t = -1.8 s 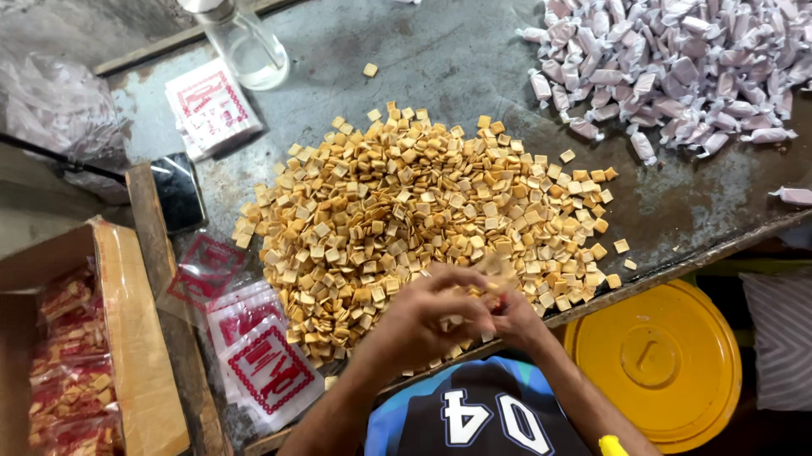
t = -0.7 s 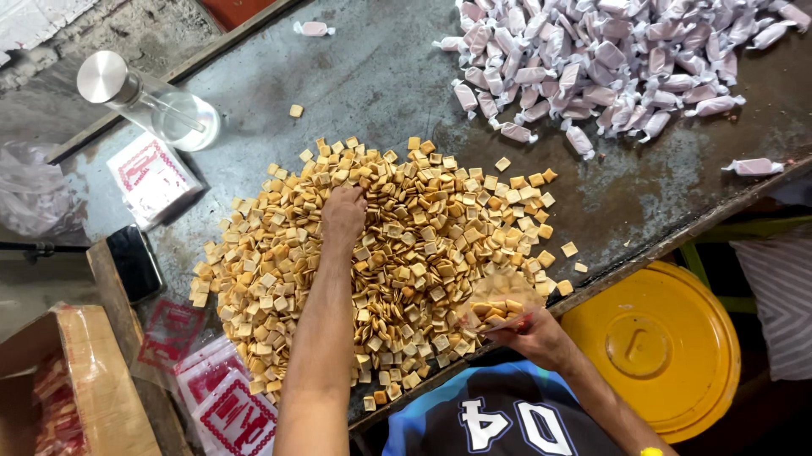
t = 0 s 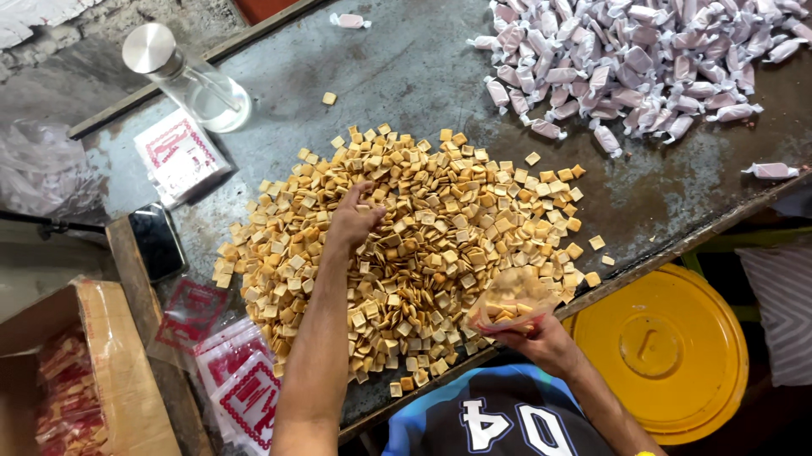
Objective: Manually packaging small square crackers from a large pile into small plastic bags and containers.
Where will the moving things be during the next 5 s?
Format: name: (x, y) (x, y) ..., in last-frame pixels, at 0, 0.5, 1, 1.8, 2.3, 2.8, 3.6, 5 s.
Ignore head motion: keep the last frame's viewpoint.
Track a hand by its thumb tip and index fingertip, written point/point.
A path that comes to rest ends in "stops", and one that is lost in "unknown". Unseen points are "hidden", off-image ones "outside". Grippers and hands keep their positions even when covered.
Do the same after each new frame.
red-printed plastic bag of crackers: (513, 304) (511, 300) (532, 284) (528, 288) (516, 302) (522, 281) (524, 281) (464, 285)
handful of square crackers: (369, 203) (341, 213) (346, 224) (337, 213) (345, 212) (352, 211) (377, 192) hidden
left hand: (382, 210)/(374, 183) (334, 186)/(338, 197) (356, 220)/(348, 213) (319, 188)/(336, 191) (376, 188)/(375, 201) (339, 190)/(352, 195) (388, 190)/(386, 195) (441, 262)/(460, 263)
right hand: (496, 339)/(489, 317) (495, 334)/(486, 319) (514, 318)/(510, 305) (511, 321)/(508, 311) (510, 332)/(505, 302) (518, 311)/(505, 299) (526, 310)/(517, 295) (472, 327)/(460, 315)

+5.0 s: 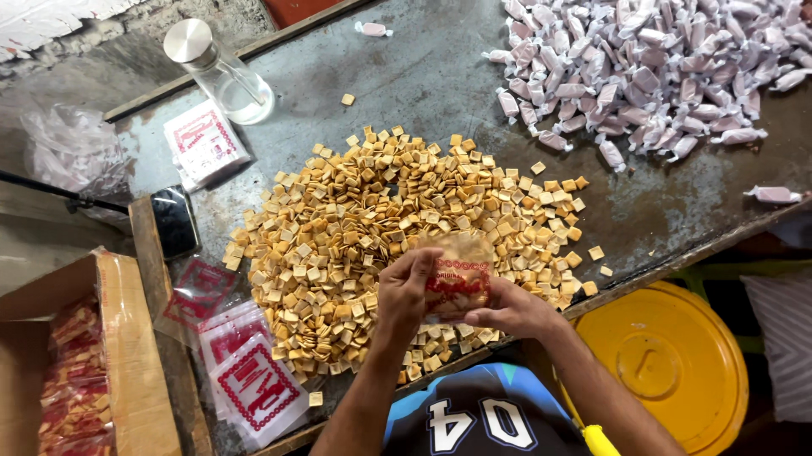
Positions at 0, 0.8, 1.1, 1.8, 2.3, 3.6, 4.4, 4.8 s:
red-printed plastic bag of crackers: (455, 277) (459, 282) (453, 300) (438, 308) (473, 283) (429, 306) (429, 301) (447, 282)
left hand: (434, 252)/(452, 255) (438, 267)/(446, 249) (435, 290)/(442, 292) (408, 270)/(421, 281) (471, 291)/(462, 252) (392, 302)/(409, 303) (411, 287)/(406, 276) (397, 253)/(395, 245)
right hand: (461, 320)/(451, 308) (488, 257)/(468, 267) (484, 285)/(469, 294) (449, 323)/(439, 302) (469, 325)/(464, 301) (427, 328)/(423, 320) (421, 319)/(427, 327) (446, 297)/(446, 304)

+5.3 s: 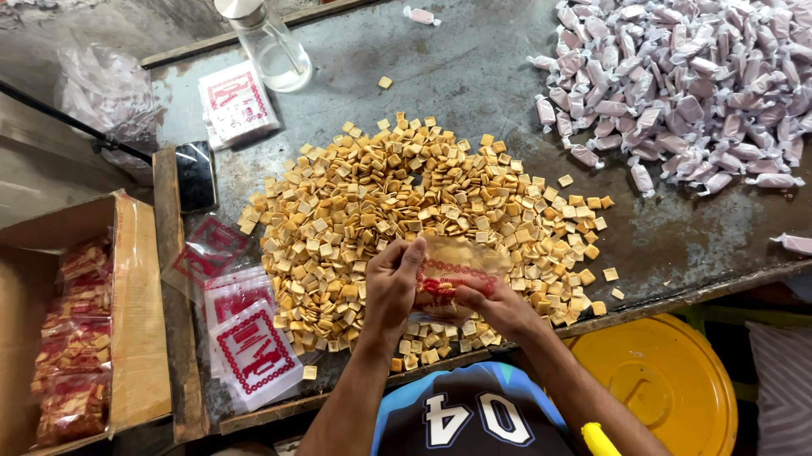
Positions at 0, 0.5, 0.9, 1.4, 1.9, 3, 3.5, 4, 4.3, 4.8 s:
red-printed plastic bag of crackers: (454, 279) (435, 290) (435, 302) (449, 307) (491, 302) (356, 371) outside (30, 419) (29, 419) (21, 413)
left hand: (427, 241)/(436, 260) (430, 287)/(431, 289) (417, 272)/(424, 306) (433, 277)/(437, 301) (473, 294)/(474, 297) (355, 338)/(363, 329) (5, 331)/outside (27, 408)/(30, 410) (31, 387)/(41, 376) (90, 313)/(87, 310)
right hand: (456, 291)/(436, 288) (450, 283)/(445, 276) (466, 280)/(458, 281) (468, 311)/(469, 290) (499, 293)/(495, 291) (373, 329)/(372, 326) (365, 306)/(370, 306) (385, 325)/(390, 327) (316, 338)/(323, 333) (247, 313)/(249, 311)

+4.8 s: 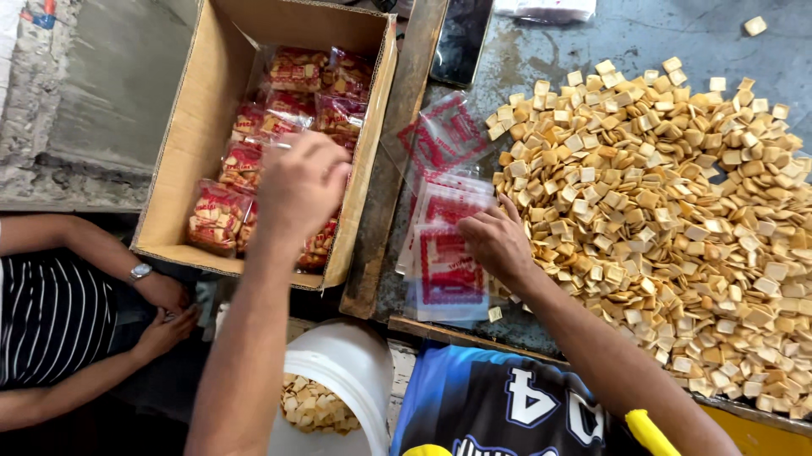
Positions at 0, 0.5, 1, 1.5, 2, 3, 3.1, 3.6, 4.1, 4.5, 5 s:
clear red-printed plastic bag: (452, 270) (471, 244) (593, 240) (681, 325) (734, 336) (695, 294) (684, 309) (666, 291) (704, 334) (706, 348) (715, 345)
left hand: (345, 168)/(345, 164) (488, 221)/(492, 219) (579, 232)/(573, 224) (702, 311)/(702, 308) (566, 189)/(555, 169) (714, 293)/(721, 285) (688, 293)/(705, 293) (659, 307)/(660, 279) (680, 270)/(702, 269) (607, 221)/(609, 220) (592, 194)/(589, 185)
right hand: (458, 231)/(459, 230) (513, 239)/(529, 187) (625, 284)/(614, 279) (680, 343)/(674, 338) (758, 344)/(745, 337) (691, 309)/(694, 308) (699, 305)/(700, 303) (700, 311)/(704, 289) (738, 324)/(732, 327) (736, 350)/(708, 327) (751, 337)/(746, 345)

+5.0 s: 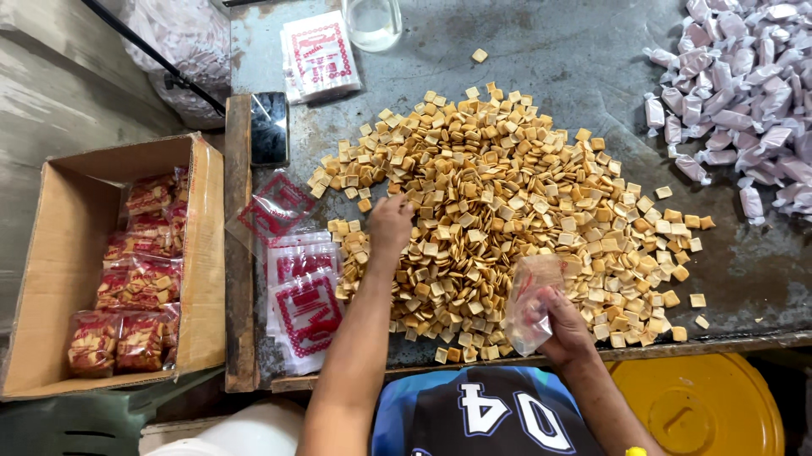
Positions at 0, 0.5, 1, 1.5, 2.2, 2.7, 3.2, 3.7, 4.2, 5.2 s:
clear red-printed plastic bag: (534, 301) (552, 308) (538, 308) (542, 309) (548, 297) (541, 298) (558, 287) (576, 275) (582, 274) (585, 279)
handful of square crackers: hidden hidden hidden hidden hidden hidden hidden hidden (421, 216) (450, 229)
left hand: (417, 211)/(414, 204) (395, 233)/(396, 228) (428, 241)/(428, 232) (407, 252)/(408, 250) (431, 243)/(432, 237) (431, 237)/(428, 231) (432, 242)/(434, 237) (490, 230)/(493, 225) (422, 211)/(426, 210) (454, 229)/(452, 225)
right hand: (546, 284)/(543, 292) (565, 292)/(563, 300) (550, 294)/(546, 300) (557, 298)/(554, 301) (562, 284)/(558, 289) (554, 291)/(549, 294) (570, 272)/(563, 276) (588, 263)/(581, 265) (589, 262)/(587, 263) (595, 268)/(589, 273)

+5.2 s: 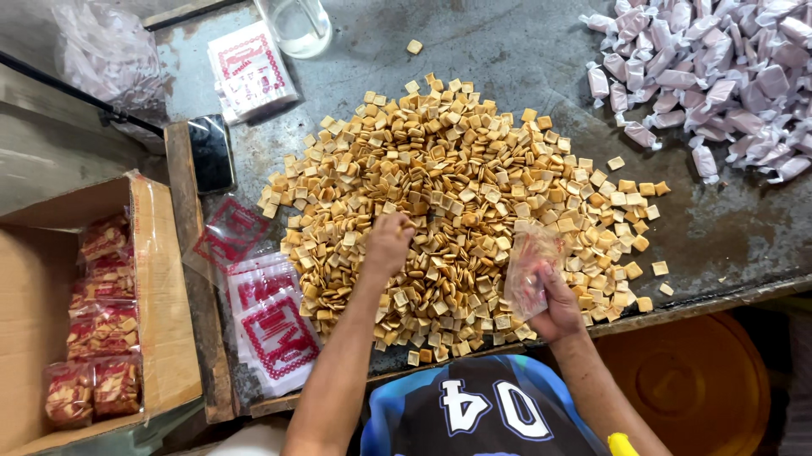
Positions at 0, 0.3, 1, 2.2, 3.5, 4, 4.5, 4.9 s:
clear red-printed plastic bag: (533, 270) (535, 266) (536, 261) (554, 243) (509, 269) (528, 293) (559, 287) (561, 283)
handful of square crackers: (407, 229) (354, 223) (352, 227) hidden (490, 272) hidden hidden hidden
left hand: (411, 230)/(409, 225) (351, 209)/(351, 211) (351, 212)/(354, 220) (417, 207)/(412, 201) (500, 291)/(503, 263) (480, 222)/(483, 211) (417, 218)/(415, 215) (444, 213)/(443, 200)
right hand: (542, 257)/(536, 264) (545, 254)/(540, 260) (549, 250)/(540, 258) (565, 230)/(554, 242) (525, 272)/(523, 266) (546, 278)/(526, 262) (582, 271)/(555, 270) (586, 262)/(562, 261)

